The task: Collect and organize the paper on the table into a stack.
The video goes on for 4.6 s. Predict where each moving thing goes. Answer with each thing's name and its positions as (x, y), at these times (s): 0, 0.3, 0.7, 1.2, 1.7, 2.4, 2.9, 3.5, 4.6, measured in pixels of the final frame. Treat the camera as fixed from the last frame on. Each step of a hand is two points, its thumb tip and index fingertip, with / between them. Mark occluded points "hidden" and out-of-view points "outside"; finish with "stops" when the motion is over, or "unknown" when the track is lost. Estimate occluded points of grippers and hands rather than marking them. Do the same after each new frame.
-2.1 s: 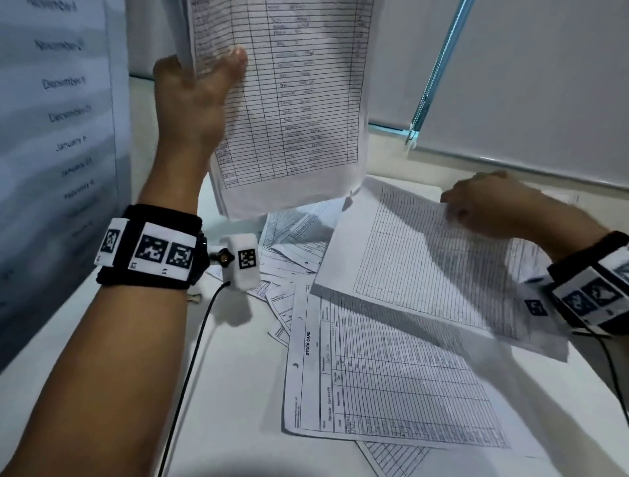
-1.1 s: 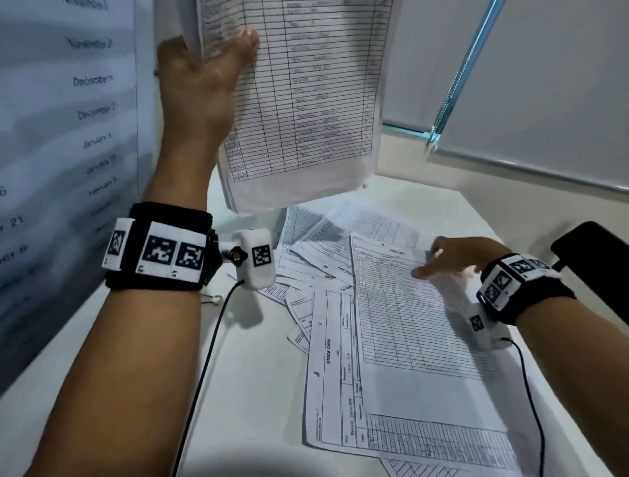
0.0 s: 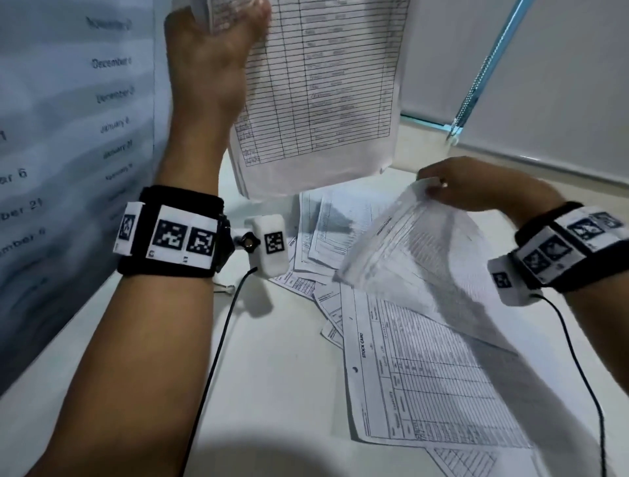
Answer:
stack of stock card papers: (314, 79) (315, 82) (315, 75) (323, 61) (383, 99) (410, 191) (436, 181) (423, 163) (388, 154)
printed stock card sheet: (428, 266) (390, 288) (385, 283) (427, 206) (422, 176) (449, 172) (455, 157) hidden hidden
printed stock card sheet: (346, 226) (361, 231) (386, 238) (426, 251) (463, 301) (473, 295) hidden hidden hidden
left hand: (268, 0)/(236, 5) (268, 0)/(236, 5) (266, 12)/(255, 20) (290, 38)/(281, 28) (367, 157)/(363, 168) (391, 130)/(381, 133) (428, 110)/(379, 90) (380, 73)/(368, 57) (362, 132)/(348, 121)
right hand: (433, 192)/(426, 203) (331, 243)/(322, 254) (330, 242)/(319, 239) (481, 111)/(480, 103) (542, 136)/(545, 109) (562, 126)/(556, 110) (518, 114)/(525, 111) (533, 103)/(549, 94) (417, 223)/(413, 213)

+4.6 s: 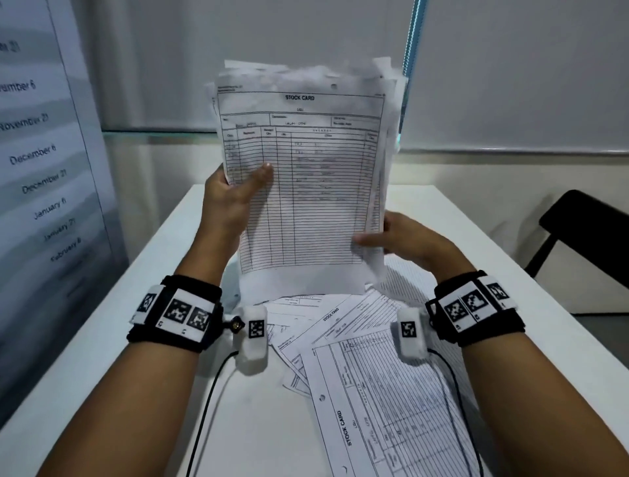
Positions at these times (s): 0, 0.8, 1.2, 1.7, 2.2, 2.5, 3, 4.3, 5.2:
stack of stock card papers: (307, 182) (251, 142) (265, 142) (300, 163) (291, 197) (312, 158) (260, 151) (242, 136) (292, 195)
printed stock card sheet: (398, 408) (398, 408) (398, 408) (398, 408) (398, 408) (398, 408) (398, 408) (395, 390) (359, 183)
left hand: (271, 169)/(261, 160) (207, 134)/(205, 130) (222, 133)/(215, 123) (227, 84)/(212, 86) (228, 115)/(226, 116) (262, 159)/(258, 140) (213, 115)/(210, 116) (180, 94)/(178, 99) (284, 161)/(291, 172)
right hand: (353, 238)/(351, 229) (374, 223)/(363, 213) (403, 193)/(383, 168) (369, 149)/(367, 145) (355, 138)/(347, 148) (384, 126)/(385, 117) (378, 384)/(360, 346) (386, 310)/(372, 267) (419, 143)/(424, 127)

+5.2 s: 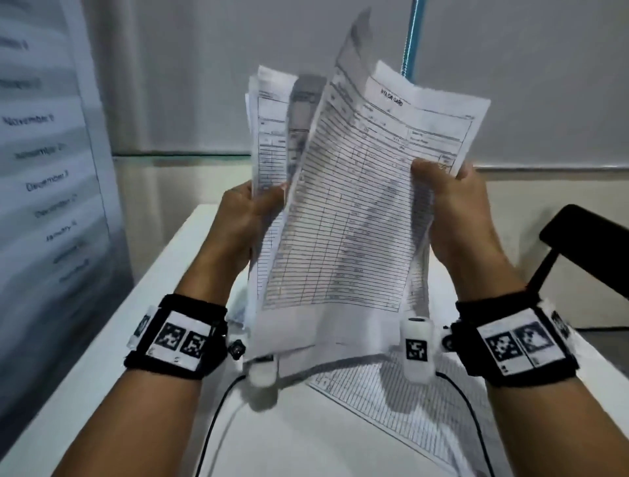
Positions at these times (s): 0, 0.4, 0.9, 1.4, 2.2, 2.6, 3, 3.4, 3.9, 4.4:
stack of stock card papers: (295, 216) (358, 215) (357, 213) (351, 207) (219, 133) (196, 136) (188, 140) (199, 140) (230, 126) (319, 224)
printed stock card sheet: (359, 207) (378, 206) (371, 215) hidden hidden hidden hidden hidden hidden hidden
printed stock card sheet: (403, 403) (403, 403) (403, 403) (403, 403) (385, 380) (389, 323) (338, 294) (337, 302) (351, 188) (400, 204)
left hand: (287, 185)/(294, 196) (286, 163)/(317, 168) (300, 188)/(304, 179) (318, 213)/(312, 199) (155, 112)/(137, 120) (123, 112)/(119, 121) (128, 121)/(124, 125) (137, 119)/(132, 123) (199, 131)/(193, 136) (303, 197)/(317, 207)
right hand: (415, 167)/(420, 151) (425, 163)/(426, 164) (410, 169)/(416, 161) (402, 178)/(401, 174) (357, 330)/(372, 300) (360, 259)/(355, 255) (293, 263)/(286, 265) (294, 265)/(288, 266) (398, 171)/(402, 144) (437, 148)/(442, 147)

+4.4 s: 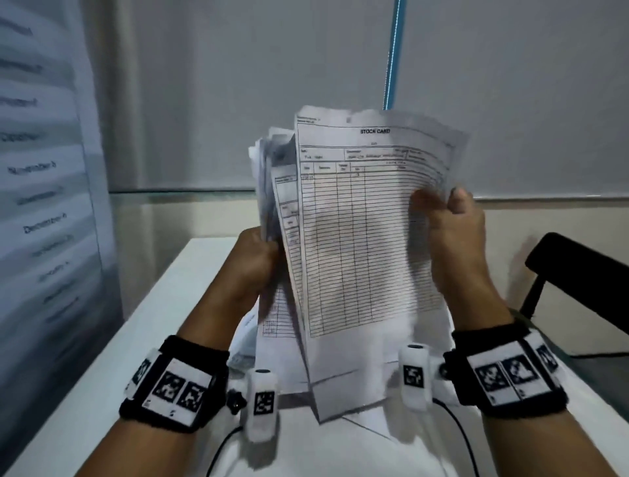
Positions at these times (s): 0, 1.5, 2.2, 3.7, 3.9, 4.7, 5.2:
stack of stock card papers: (305, 261) (322, 249) (229, 187) (195, 185) (193, 189) (184, 186) (184, 186)
printed stock card sheet: (212, 377) (212, 377) (212, 377) (328, 364) (326, 360) (307, 388) (308, 386)
printed stock card sheet: (324, 406) (324, 406) (324, 406) (324, 406) (324, 406) (315, 425) (316, 408)
left hand: (289, 236)/(303, 244) (279, 227)/(284, 221) (188, 179)/(181, 180) (133, 160)/(120, 180) (133, 162)/(114, 181) (120, 153)/(100, 175) (113, 157)/(95, 180)
right hand: (410, 190)/(414, 190) (359, 233)/(355, 229) (318, 302)/(317, 300) (319, 318)/(318, 310) (320, 318)/(314, 310) (320, 301)/(325, 300) (299, 320)/(309, 293)

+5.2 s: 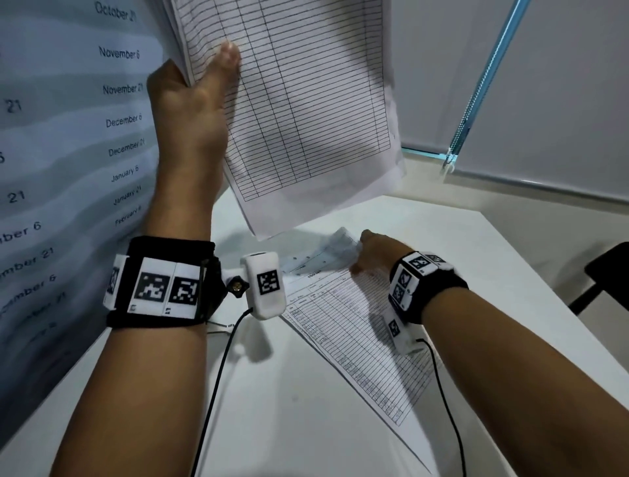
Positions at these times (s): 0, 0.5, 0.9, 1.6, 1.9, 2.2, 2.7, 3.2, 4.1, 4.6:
stack of stock card papers: (300, 98) (286, 88) (360, 181) (434, 238) (440, 205) (439, 220) (436, 232) (433, 207) (512, 234) (521, 198)
printed stock card sheet: (369, 339) (429, 307) (457, 238) hidden hidden hidden hidden hidden hidden hidden
printed stock card sheet: (354, 359) (380, 354) (531, 88) hidden hidden hidden hidden hidden hidden hidden
left hand: (234, 45)/(213, 69) (260, 78)/(247, 96) (381, 167)/(379, 189) (420, 144)/(415, 157) (402, 145)/(379, 113) (411, 140)/(376, 116) (413, 118)/(385, 64) (430, 153)/(434, 154) (467, 216)/(437, 214) (448, 228)/(439, 226)
right hand: (352, 274)/(364, 250) (447, 225)/(447, 228) (539, 159)/(530, 152) (518, 178)/(528, 179) (539, 152)/(562, 146) (533, 159)/(559, 133) (533, 169)/(506, 157) (456, 228)/(490, 138) outside/(591, 214) (586, 267)/(560, 287)

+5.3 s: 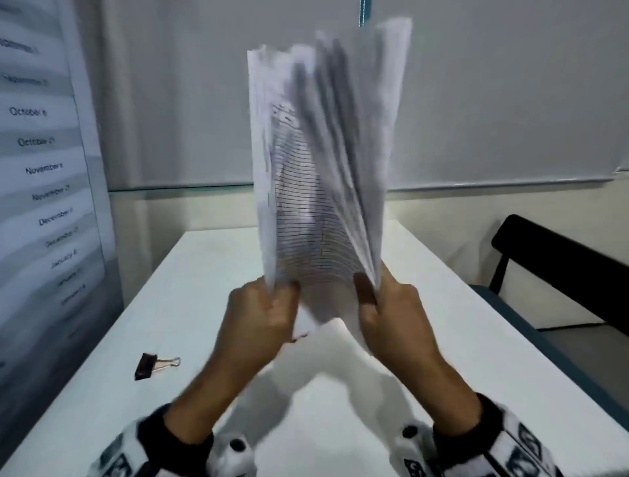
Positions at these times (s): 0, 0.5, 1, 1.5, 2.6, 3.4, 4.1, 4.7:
stack of stock card papers: (324, 187) (338, 190) (317, 275) (316, 250) (312, 253) (310, 257) (300, 253) (302, 256)
left hand: (298, 281)/(279, 317) (281, 243)/(283, 236) (282, 248)/(281, 240) (273, 223)/(261, 209) (263, 203)/(264, 203) (257, 227)/(256, 218) (238, 225)/(237, 218) (232, 233)/(232, 221)
right hand: (362, 281)/(354, 269) (357, 250)/(353, 252) (358, 248)/(350, 249) (361, 221)/(359, 212) (359, 218)/(352, 215) (351, 240)/(347, 248) (385, 210)/(398, 196) (398, 215)/(397, 197)

